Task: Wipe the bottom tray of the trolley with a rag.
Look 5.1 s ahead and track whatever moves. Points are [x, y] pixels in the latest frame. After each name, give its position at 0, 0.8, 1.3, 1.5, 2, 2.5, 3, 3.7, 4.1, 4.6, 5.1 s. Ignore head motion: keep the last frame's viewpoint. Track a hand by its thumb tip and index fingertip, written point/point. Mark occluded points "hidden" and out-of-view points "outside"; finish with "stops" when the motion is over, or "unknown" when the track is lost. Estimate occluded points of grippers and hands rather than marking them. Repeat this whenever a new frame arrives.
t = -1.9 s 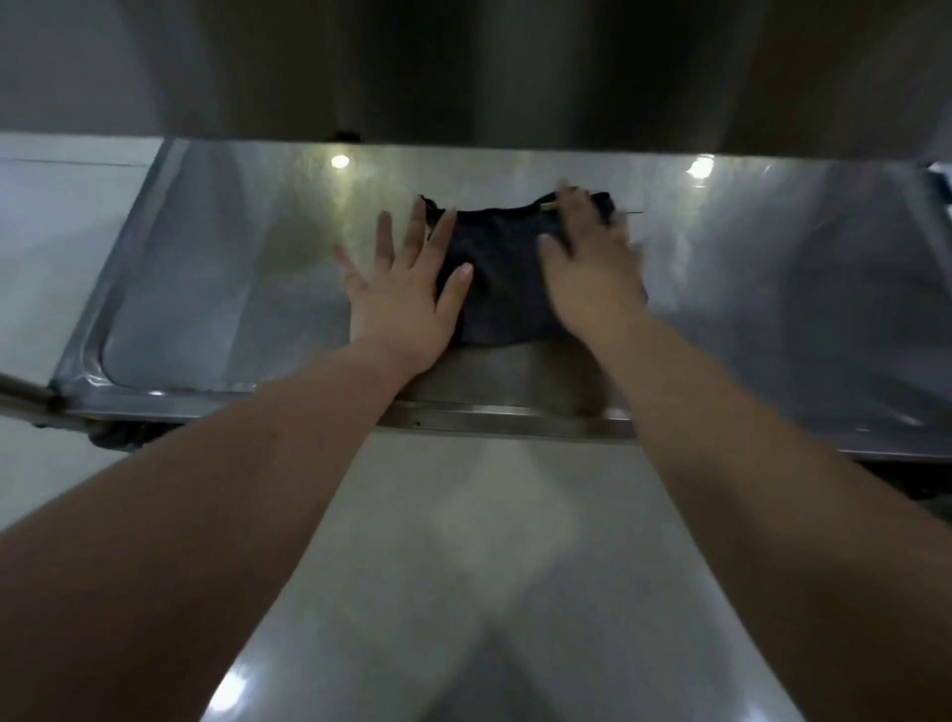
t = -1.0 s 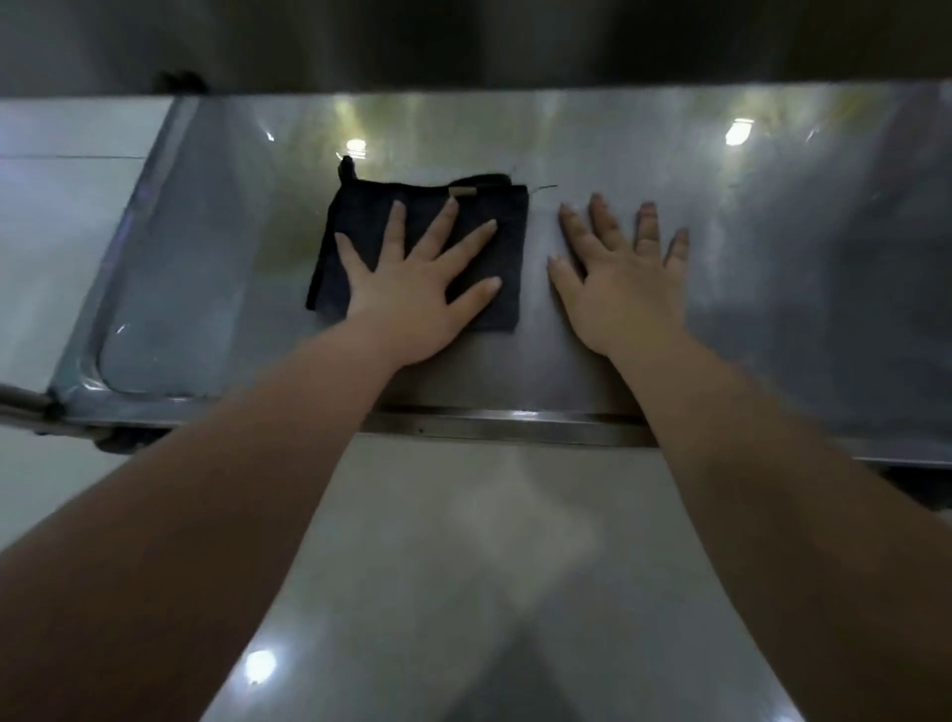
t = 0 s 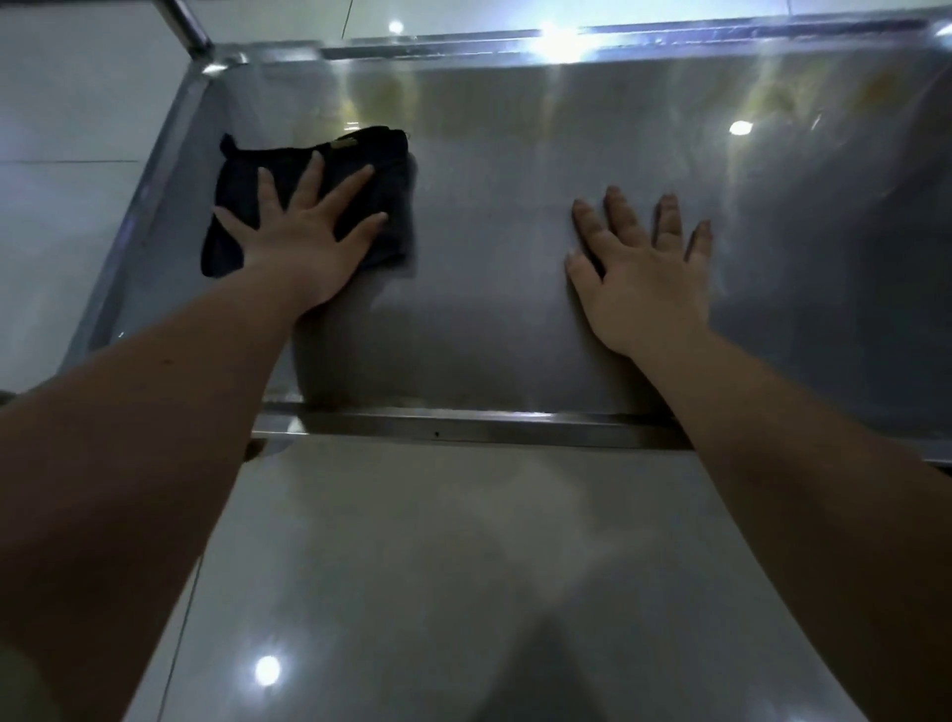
dark folded rag: [309, 205] [308, 226] [308, 232] [250, 210] [329, 200] [364, 199] [233, 205] [172, 341] [389, 336] [235, 352] [440, 352]
left hand: [385, 218]/[364, 171] [378, 242]/[367, 191] [379, 247]/[367, 191] [320, 224]/[306, 173] [390, 219]/[383, 163] [434, 218]/[419, 162] [305, 216]/[291, 166] [253, 354]/[237, 285] [479, 354]/[455, 282] [326, 371]/[301, 297] [538, 390]/[507, 307]
right hand: [572, 249]/[586, 194] [570, 246]/[585, 198] [439, 261]/[463, 203] [438, 261]/[462, 200] [437, 261]/[461, 202] [436, 261]/[469, 204] [435, 261]/[463, 204] [474, 300]/[478, 241] [541, 339]/[538, 281] [551, 331]/[552, 274] [549, 337]/[556, 277]

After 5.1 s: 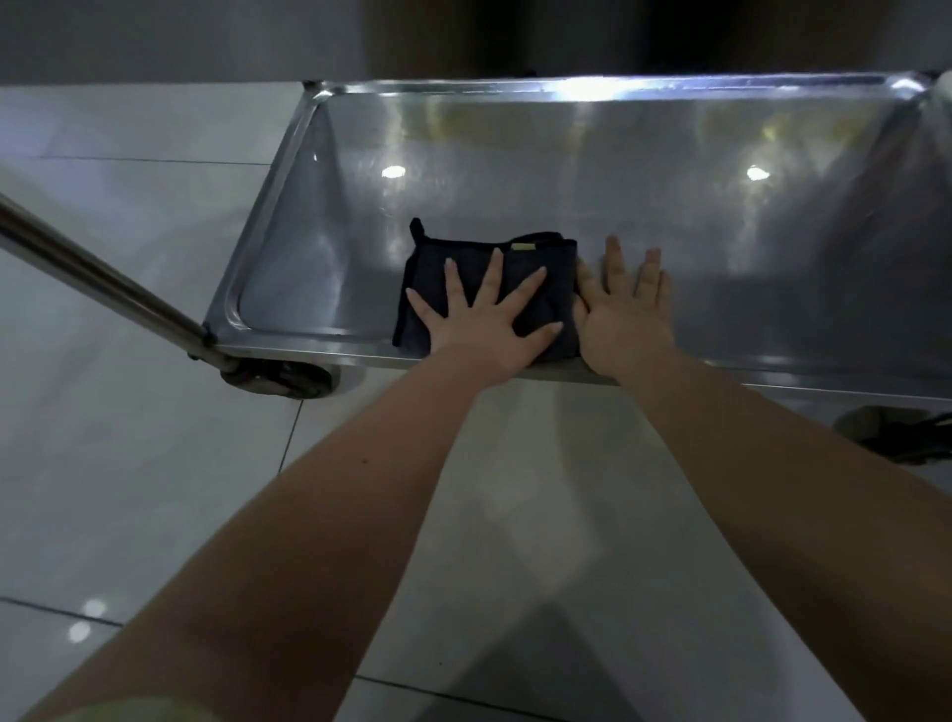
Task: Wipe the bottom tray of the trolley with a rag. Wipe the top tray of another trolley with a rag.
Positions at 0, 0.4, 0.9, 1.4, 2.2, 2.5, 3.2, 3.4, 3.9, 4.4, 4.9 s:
dark folded rag: [489, 298] [312, 290] [454, 295] [650, 296] [734, 299] [732, 313] hidden hidden hidden hidden hidden
left hand: [562, 327]/[542, 269] [376, 314]/[359, 257] [526, 318]/[509, 261] [743, 324]/[705, 258] [673, 339]/[676, 321] [632, 270]/[634, 262] unknown
right hand: [572, 294]/[579, 250] [569, 294]/[575, 251] [572, 293]/[577, 254] [795, 302]/[790, 279] [800, 353]/[793, 333] [834, 292]/[822, 295] unknown

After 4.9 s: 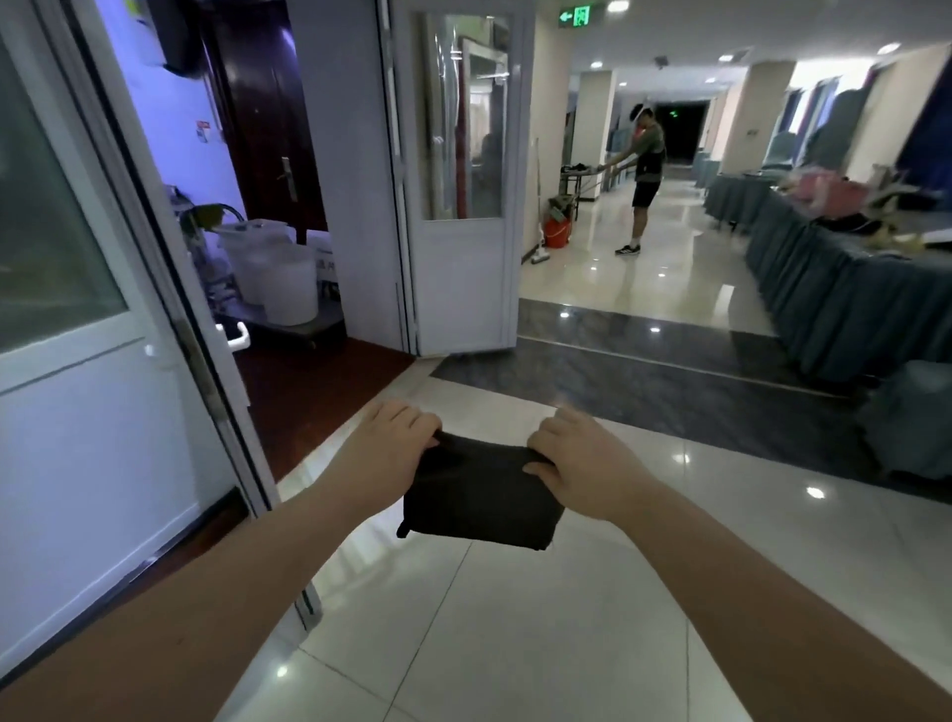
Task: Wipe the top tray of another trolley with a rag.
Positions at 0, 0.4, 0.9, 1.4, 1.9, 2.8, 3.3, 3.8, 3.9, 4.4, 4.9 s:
dark folded rag: [482, 491] [619, 390] [833, 356] outside outside outside outside outside outside outside outside
left hand: [425, 443]/[427, 441] [593, 358]/[595, 358] [804, 330]/[805, 331] outside outside outside outside outside outside outside outside
right hand: [525, 457]/[529, 451] [651, 388]/[655, 388] [878, 363]/[882, 361] outside outside outside outside outside outside outside outside

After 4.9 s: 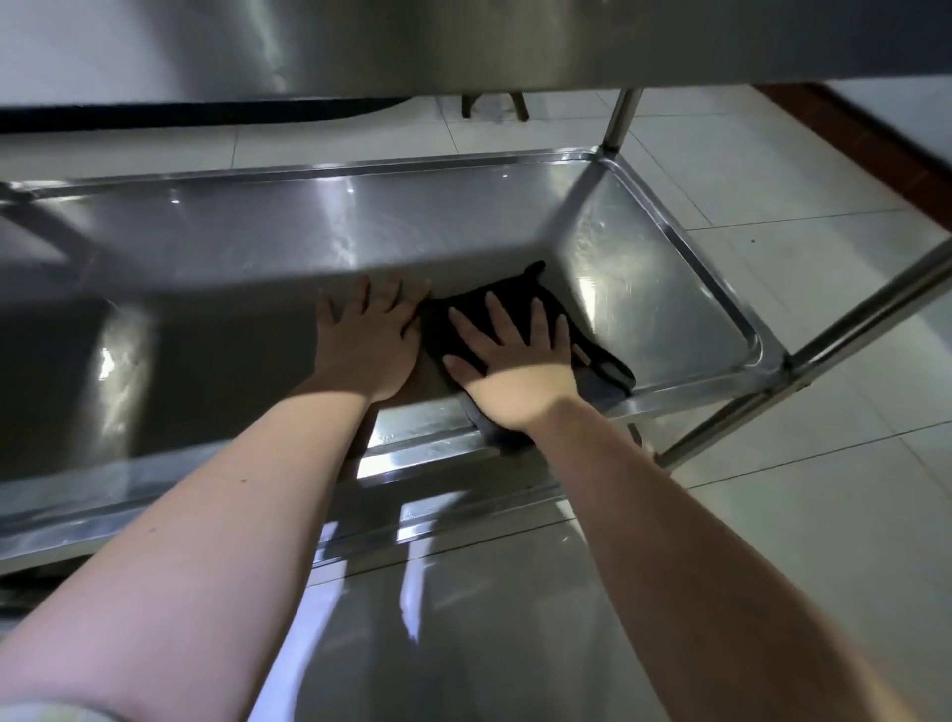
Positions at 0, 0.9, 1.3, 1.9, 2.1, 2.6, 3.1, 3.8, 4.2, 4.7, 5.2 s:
dark folded rag: [524, 354] [686, 326] [674, 325] [627, 321] [586, 325] [626, 333] [343, 383] [85, 376] [281, 368] [75, 403] [0, 436]
left hand: [418, 315]/[423, 278] [419, 313]/[426, 278] [298, 335]/[305, 297] [296, 332]/[300, 291] [296, 332]/[299, 290] [296, 331]/[298, 292] [251, 299]/[251, 246] [154, 351]/[139, 309] [334, 364]/[327, 313] [154, 379]/[128, 329] [95, 417]/[67, 359]
right hand: [450, 356]/[456, 308] [623, 310]/[643, 276] [613, 307]/[638, 278] [571, 304]/[596, 273] [517, 296]/[551, 268] [575, 322]/[605, 286] [276, 352]/[290, 306] [379, 356]/[395, 311] [393, 352]/[394, 310] [303, 396]/[308, 341] [310, 392]/[311, 342]

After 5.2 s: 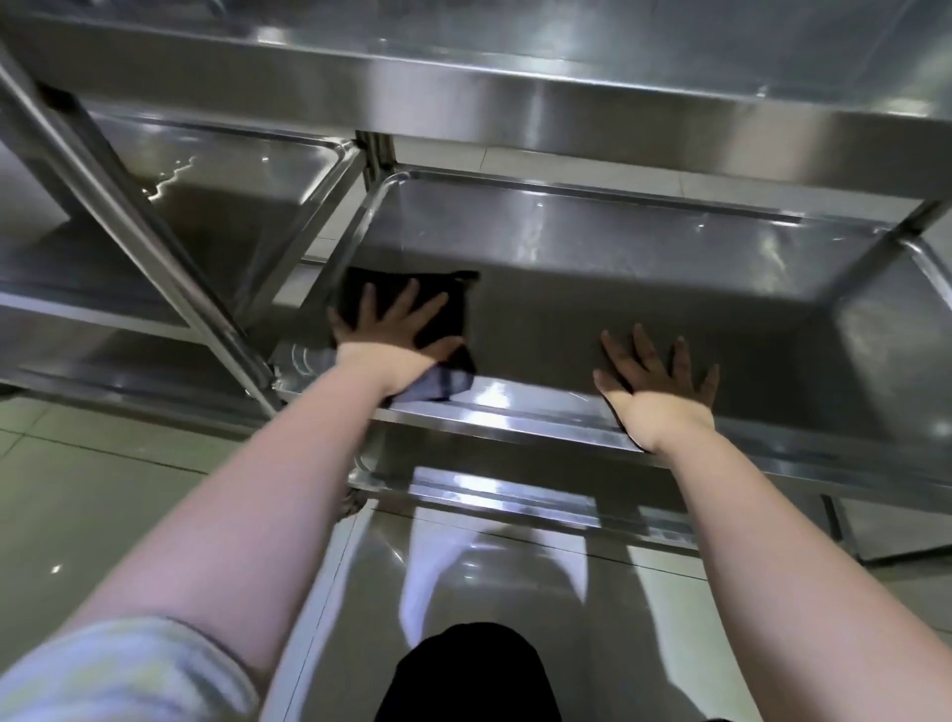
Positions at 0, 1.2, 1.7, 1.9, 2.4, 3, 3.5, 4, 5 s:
dark folded rag: [402, 333] [600, 384] [603, 384] [614, 380] [883, 480] [768, 608] [777, 530] [788, 507] [689, 466]
left hand: [459, 340]/[444, 295] [659, 395]/[649, 349] [538, 357]/[567, 343] [540, 358]/[559, 341] [859, 424]/[844, 398] [722, 562]/[723, 563] [684, 500]/[691, 471] [654, 472]/[657, 442] [649, 471]/[644, 435]
right hand: [596, 372]/[604, 333] [667, 338]/[659, 322] [517, 449]/[546, 411] [590, 409]/[584, 404] outside [815, 610]/[805, 594] [760, 574]/[750, 562] [752, 493]/[753, 462] [656, 463]/[656, 433]

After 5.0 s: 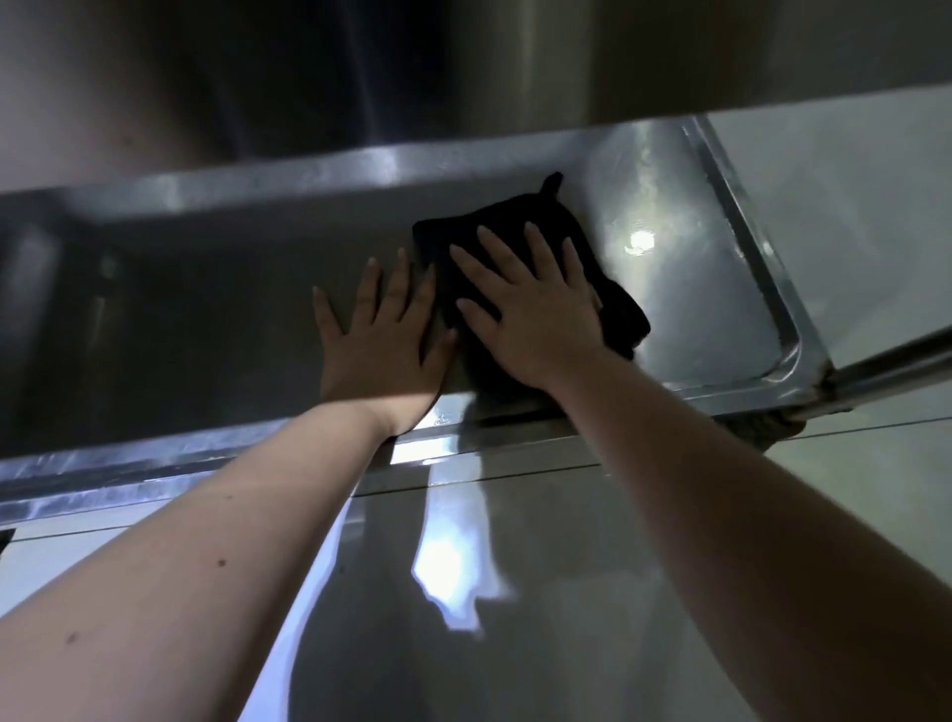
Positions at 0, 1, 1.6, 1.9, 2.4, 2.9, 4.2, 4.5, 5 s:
dark folded rag: [524, 293] [632, 305] [712, 305] [522, 337] [709, 305] [541, 304] [370, 364] [369, 354] [131, 358]
left hand: [448, 325]/[431, 259] [441, 325]/[434, 264] [379, 343]/[388, 285] [338, 352]/[339, 292] [342, 349]/[341, 289] [323, 340]/[313, 284] [262, 316]/[238, 261] [423, 338]/[402, 280] [177, 333]/[160, 280]
right hand: [460, 305]/[456, 249] [562, 284]/[584, 230] [640, 288]/[657, 238] [443, 335]/[462, 276] [639, 288]/[670, 243] [473, 286]/[482, 233] [333, 329]/[342, 260] [442, 341]/[451, 289] [367, 346]/[369, 288]

